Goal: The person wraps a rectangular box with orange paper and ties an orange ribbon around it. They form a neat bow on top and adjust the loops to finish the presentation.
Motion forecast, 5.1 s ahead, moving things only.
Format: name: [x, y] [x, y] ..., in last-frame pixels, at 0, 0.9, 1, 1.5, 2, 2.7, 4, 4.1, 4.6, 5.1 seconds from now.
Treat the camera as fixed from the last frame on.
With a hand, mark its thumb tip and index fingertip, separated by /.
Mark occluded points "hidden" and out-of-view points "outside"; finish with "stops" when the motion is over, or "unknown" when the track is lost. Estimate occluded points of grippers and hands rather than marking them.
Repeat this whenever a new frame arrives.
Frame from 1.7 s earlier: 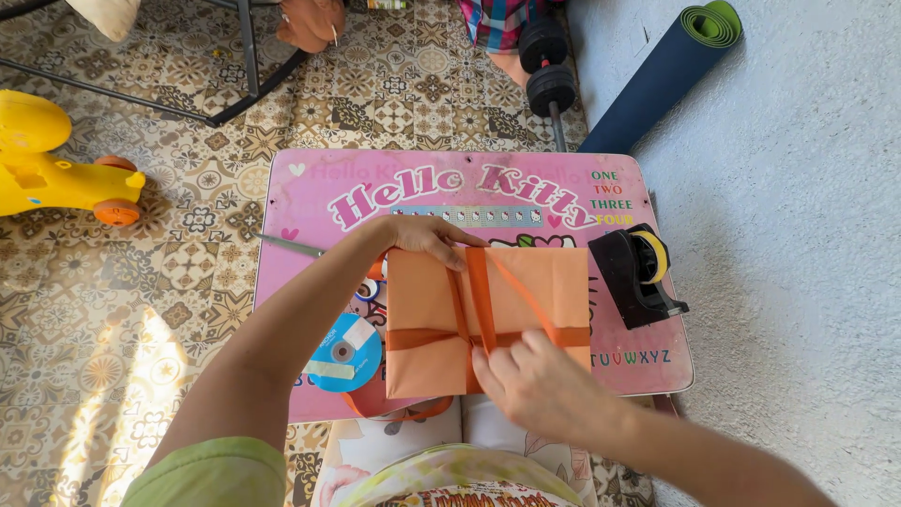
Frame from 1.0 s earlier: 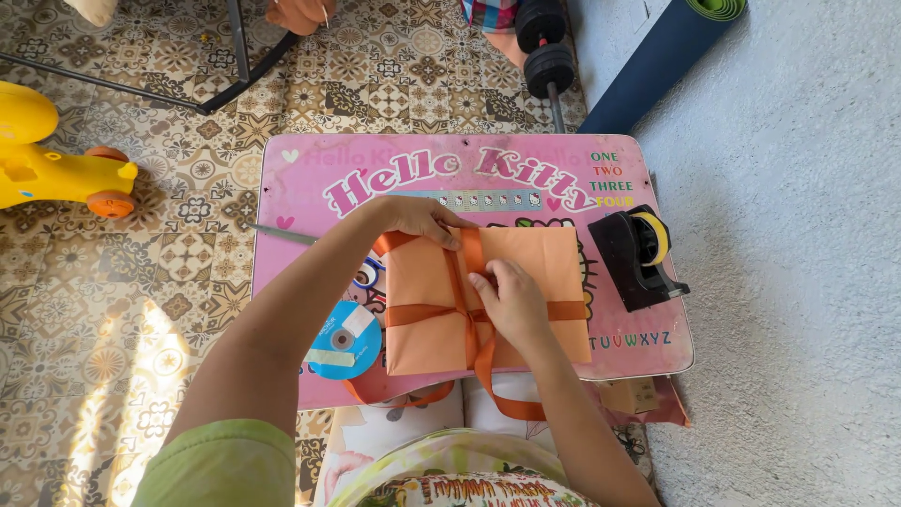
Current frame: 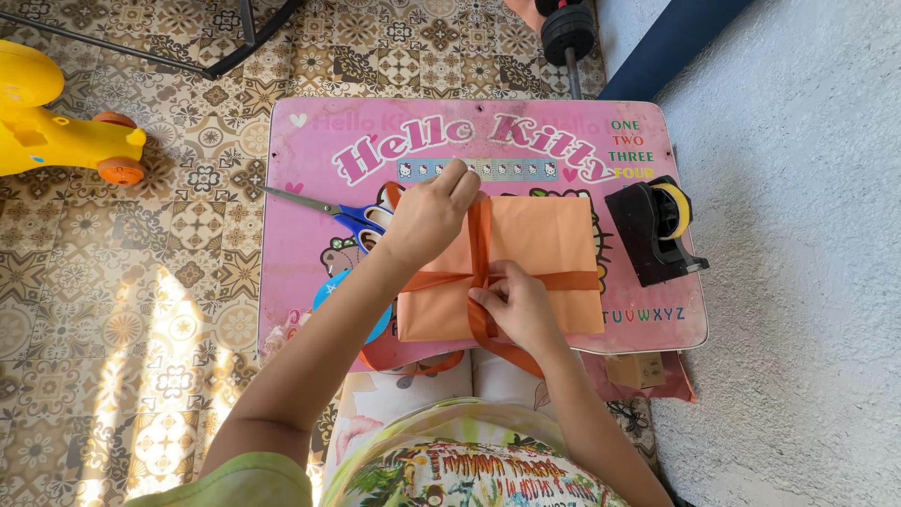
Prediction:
left hand: [476, 194]/[465, 191] [466, 291]/[453, 257] [463, 299]/[452, 268] [469, 288]/[466, 278] [471, 282]/[473, 275] [464, 284]/[469, 282] [465, 280]/[464, 284] [464, 280]/[464, 284] [444, 277]/[436, 270] [431, 301]/[434, 297]
right hand: [475, 291]/[492, 273] [468, 287]/[486, 287] [465, 286]/[485, 286] [468, 292]/[491, 286] [509, 272]/[495, 259] [487, 274]/[490, 259] [522, 251]/[526, 239] [545, 249]/[553, 239] [557, 237]/[577, 231] [538, 212]/[556, 207]

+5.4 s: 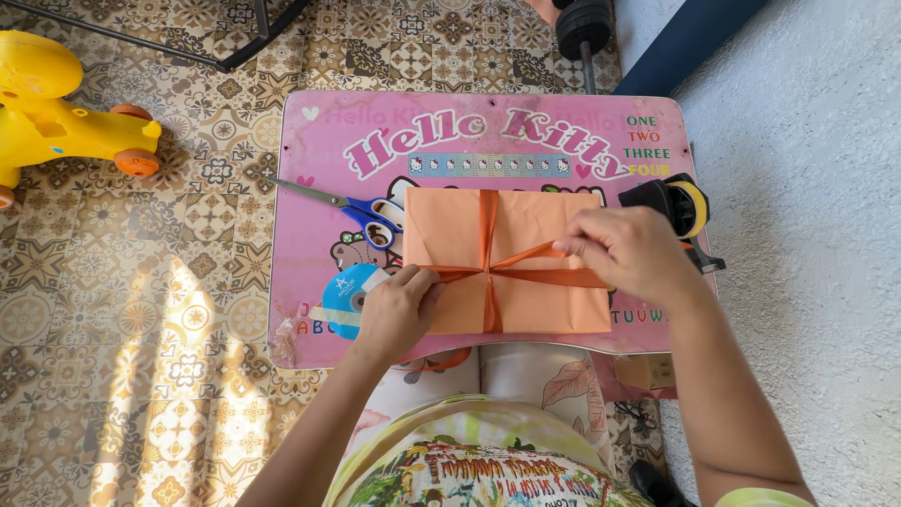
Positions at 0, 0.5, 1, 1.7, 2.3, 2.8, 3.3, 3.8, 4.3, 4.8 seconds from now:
box wrapped in orange paper: [505, 262] [505, 262] [505, 262] [497, 254] stops
left hand: [440, 288]/[434, 288] [447, 299]/[442, 302] [452, 259]/[449, 269] [421, 271]/[414, 279] [429, 296]/[448, 304] [427, 309]/[454, 315] [426, 291]/[435, 297] [419, 285]/[428, 286] [402, 312]/[403, 304] [379, 288]/[385, 298]
right hand: [562, 245]/[573, 246] [442, 371]/[453, 361] [475, 345]/[481, 347] [592, 250]/[581, 255] [593, 251]/[587, 254] [588, 254]/[578, 257] [591, 254]/[582, 255] [590, 254]/[582, 259] [591, 254]/[589, 261] [585, 273]/[584, 287]

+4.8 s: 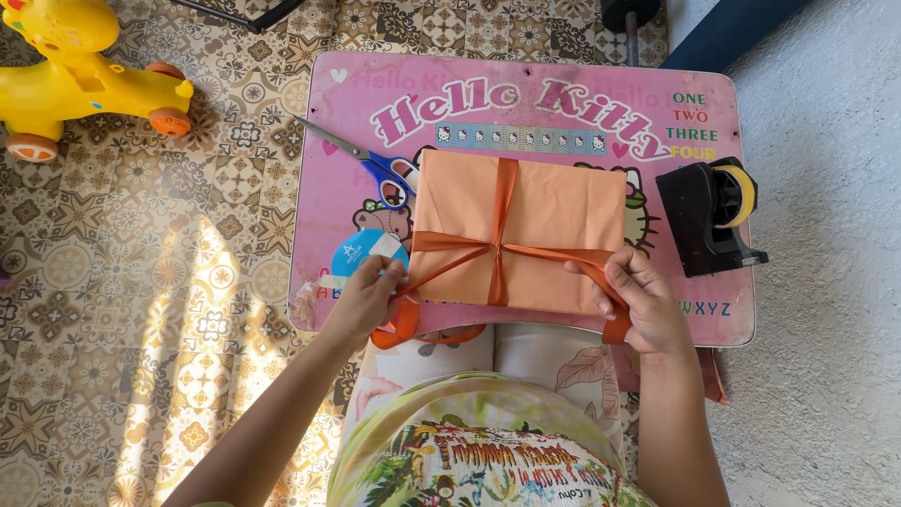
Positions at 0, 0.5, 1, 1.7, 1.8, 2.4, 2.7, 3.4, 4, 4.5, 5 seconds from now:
orange ribbon: [498, 246] [495, 247] [494, 249] [494, 247] [495, 248] [504, 254] [510, 252] [510, 252] [511, 253] [514, 254] [506, 275]
left hand: [398, 264]/[404, 275] [422, 304]/[425, 308] [434, 299]/[422, 297] [454, 299]/[463, 297] [452, 286]/[461, 282] [495, 245]/[506, 237] [506, 251]/[515, 237] [504, 250]/[513, 230] [504, 250]/[512, 229] [504, 257]/[517, 237] [501, 259]/[484, 234]
right hand: [615, 263]/[613, 277] [603, 279]/[604, 293] [597, 287]/[596, 298] [596, 290]/[601, 304] [595, 291]/[600, 306] [586, 301]/[593, 312] [580, 309]/[592, 313] [564, 278]/[555, 286] [561, 305]/[566, 295] [587, 283]/[584, 288] [470, 214]/[468, 220]

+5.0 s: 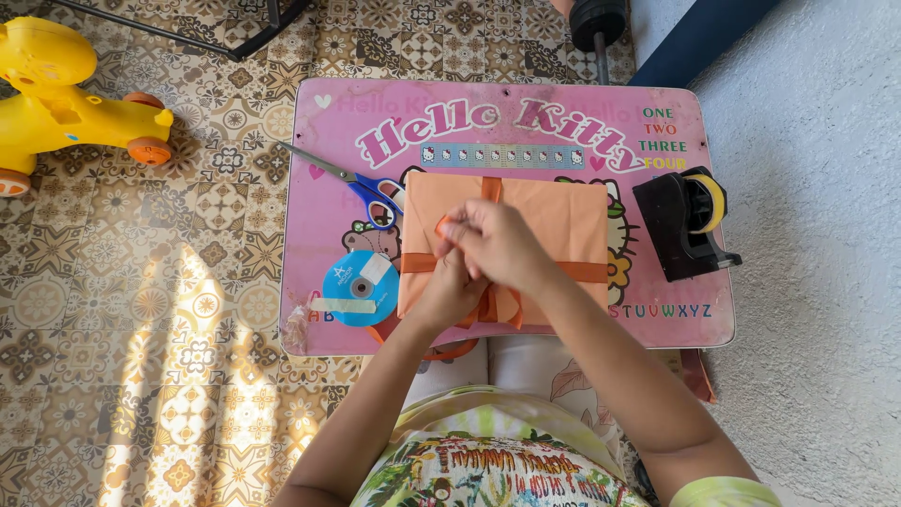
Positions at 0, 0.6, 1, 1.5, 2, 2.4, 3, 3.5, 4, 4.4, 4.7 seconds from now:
orange ribbon: [493, 286] [484, 256] [486, 263] [491, 261] [493, 260] [486, 262] [483, 260] stops
left hand: [487, 271]/[470, 248] [476, 257]/[463, 244] [479, 263]/[468, 249] [483, 266]/[473, 247] [486, 268]/[481, 244] [447, 271]/[458, 249] [428, 253]/[423, 244] [441, 245]/[444, 237] [450, 236]/[447, 225] [451, 247]/[448, 224] [454, 246]/[446, 227]
right hand: [455, 229]/[453, 234] [511, 286]/[518, 286] [507, 270]/[510, 263] [505, 261]/[507, 243] [516, 264]/[515, 259] [527, 267]/[527, 264] [535, 253]/[540, 253] [480, 260]/[473, 245] [472, 240]/[459, 235] [471, 232]/[456, 234] [468, 233]/[461, 234]

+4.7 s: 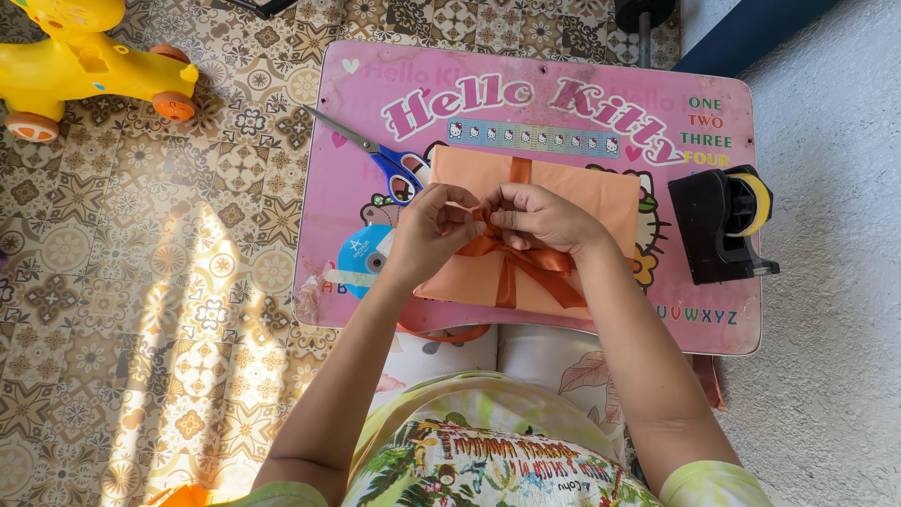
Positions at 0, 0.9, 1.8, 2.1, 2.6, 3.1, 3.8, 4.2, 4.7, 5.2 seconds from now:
orange ribbon: [501, 246] [502, 246] [504, 259] [501, 244] [501, 247] [492, 240] [507, 243] [508, 241] [520, 247] [518, 244]
left hand: [479, 227]/[472, 206] [477, 229]/[467, 205] [475, 237]/[475, 214] [488, 250]/[466, 231] [477, 294]/[479, 277] [462, 232]/[454, 221] [450, 305]/[454, 291] [466, 307]/[456, 274] [513, 251]/[520, 240] [509, 246]/[510, 237]
right hand: [493, 214]/[485, 214] [491, 220]/[482, 214] [488, 219]/[486, 212] [494, 215]/[507, 208] [484, 227]/[480, 211] [494, 228]/[486, 216] [531, 246]/[531, 236] [553, 245]/[557, 224] [541, 268]/[545, 245] [557, 228]/[556, 240]

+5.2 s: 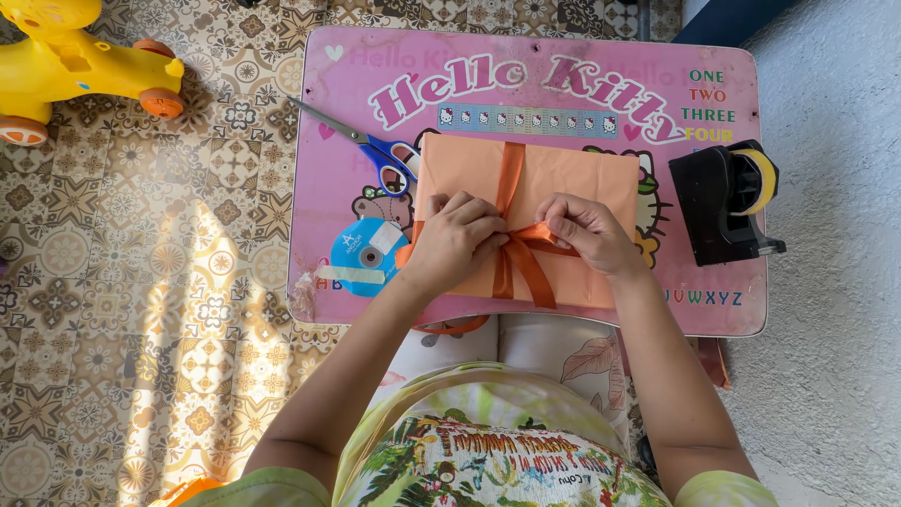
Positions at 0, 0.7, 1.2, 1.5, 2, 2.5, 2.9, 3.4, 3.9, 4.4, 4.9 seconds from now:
left hand: [502, 239]/[502, 230] [439, 201]/[441, 181] [459, 221]/[466, 209] [466, 232]/[472, 221] [465, 230]/[467, 220] [500, 237]/[497, 230] [501, 235]/[498, 228] [473, 237]/[456, 215] [500, 235]/[496, 227] [494, 236]/[490, 229] [479, 244]/[465, 230]
right hand: [551, 219]/[551, 231] [566, 216]/[585, 184] [473, 258]/[460, 231] [493, 286]/[481, 269] [527, 244]/[526, 238] [510, 242]/[519, 238] [513, 234]/[519, 229] [527, 238]/[531, 230] [510, 236]/[516, 229] [512, 240]/[517, 238] [530, 235]/[535, 215]

